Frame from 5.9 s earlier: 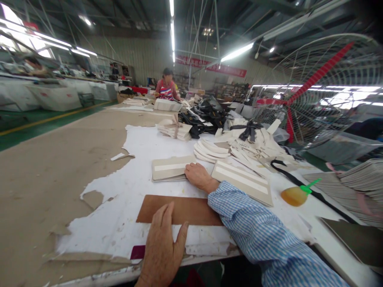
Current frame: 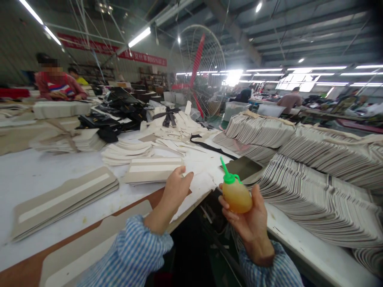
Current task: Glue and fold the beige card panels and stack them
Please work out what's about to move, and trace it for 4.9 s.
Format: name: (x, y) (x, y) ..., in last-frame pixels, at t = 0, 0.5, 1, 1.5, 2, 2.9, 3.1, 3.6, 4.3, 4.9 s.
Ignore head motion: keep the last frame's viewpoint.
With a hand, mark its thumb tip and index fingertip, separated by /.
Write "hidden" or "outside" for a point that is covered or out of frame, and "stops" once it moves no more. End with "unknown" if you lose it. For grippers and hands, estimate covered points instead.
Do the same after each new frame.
glue bottle with green nozzle: (236, 195) (167, 206) (83, 237) (69, 241) (49, 244) (33, 244) (34, 242) (53, 233) (102, 209) (148, 191)
beige card panel: (96, 251) (99, 260) (116, 253) (111, 257) (113, 255) (110, 257) (108, 257) (109, 257) (114, 251) (114, 250)
left hand: (193, 174)/(188, 169) (123, 286)/(133, 268) (84, 286)/(85, 274) (85, 286)/(87, 277) (87, 286)/(88, 277) (87, 285)/(87, 276) (86, 285)/(86, 276) (87, 284)/(87, 274) stops
right hand: (252, 186)/(230, 183) (162, 213)/(169, 189) (77, 251)/(97, 223) (63, 254)/(82, 232) (51, 252)/(71, 234) (40, 249)/(57, 230) (41, 249)/(58, 229) (54, 239)/(73, 220) (102, 215)/(112, 204) (145, 193)/(152, 189)

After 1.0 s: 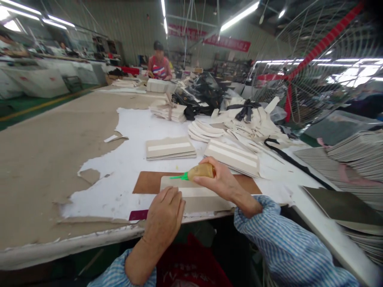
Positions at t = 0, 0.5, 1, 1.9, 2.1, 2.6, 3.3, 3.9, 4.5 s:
glue bottle with green nozzle: (200, 172) (188, 170) (181, 165) (177, 161) (177, 160) (183, 160) (206, 161) (236, 165) (235, 165)
right hand: (193, 178)/(199, 169) (182, 175)/(189, 169) (177, 171)/(186, 167) (175, 166)/(178, 161) (175, 166)/(178, 160) (179, 164)/(184, 159) (202, 166)/(208, 162) (231, 166)/(237, 166) (230, 165)/(236, 166)

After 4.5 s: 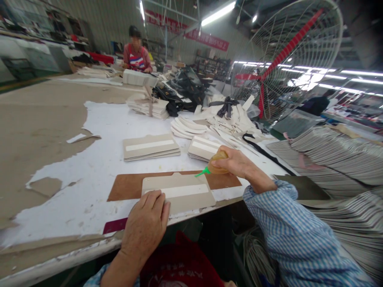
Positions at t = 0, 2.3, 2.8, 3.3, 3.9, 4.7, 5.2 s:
glue bottle with green nozzle: (218, 162) (271, 152) (270, 159) (271, 163) stops
narrow white strip: hidden hidden hidden hidden (182, 208) (175, 179) (176, 179)
right hand: (213, 162)/(219, 162) (268, 152)/(276, 149) (269, 166)/(272, 163) (262, 160)/(256, 156) (201, 207)/(198, 213) (201, 173)/(200, 175) (200, 174)/(199, 176)

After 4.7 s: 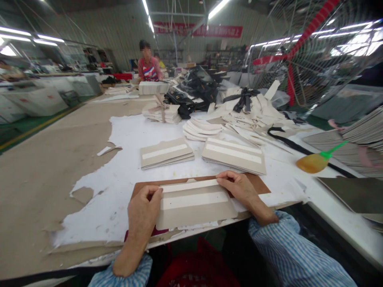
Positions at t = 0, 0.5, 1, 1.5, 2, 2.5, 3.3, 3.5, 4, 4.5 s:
beige card panel: (194, 203) (195, 203) (195, 202) (196, 201) (193, 202) (194, 202) (196, 200) (197, 200) (191, 201) (197, 187)
narrow white strip: (190, 186) (191, 186) (191, 187) (191, 187) (188, 185) (189, 185) (193, 184) (193, 183) (188, 185) (192, 170)
left hand: (159, 189)/(160, 192) (160, 189)/(161, 192) (161, 192)/(155, 183) (161, 191)/(157, 184) (161, 188)/(156, 185) (163, 190)/(161, 188) (172, 198)/(175, 193) (173, 197)/(175, 192) (160, 189)/(160, 190) unknown
right hand: (217, 180)/(217, 180) (217, 180)/(216, 181) (217, 181)/(217, 182) (218, 181)/(218, 181) (218, 181)/(218, 181) (218, 180)/(220, 185) (224, 187)/(213, 186) (224, 186)/(214, 186) (223, 187)/(221, 175) (226, 168)/(230, 166)

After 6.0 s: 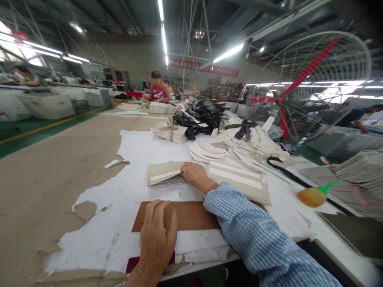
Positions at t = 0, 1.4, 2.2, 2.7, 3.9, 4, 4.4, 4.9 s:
glue bottle with green nozzle: (313, 196) (313, 196) (313, 186) (256, 208) (200, 198) (198, 197) (189, 190) (190, 188)
beige card panel: (168, 171) hidden hidden (201, 218) (203, 226) stops
right hand: (183, 171)/(183, 173) (328, 202)/(348, 199) (312, 184)/(314, 182) (256, 213)/(257, 200) (194, 200)/(197, 191) (192, 198)/(195, 190) (186, 192)/(187, 188) (187, 189)/(187, 186)

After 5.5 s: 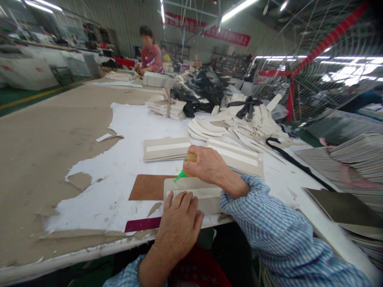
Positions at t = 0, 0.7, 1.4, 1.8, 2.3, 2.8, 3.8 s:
glue bottle with green nozzle: (190, 162) (204, 162) (232, 164) (248, 166) (239, 166) (225, 164) (198, 166)
right hand: (188, 161)/(189, 159) (202, 161)/(203, 160) (229, 162)/(230, 162) (244, 163)/(246, 163) (234, 163)/(236, 163) (221, 162)/(224, 162) (193, 164)/(196, 162)

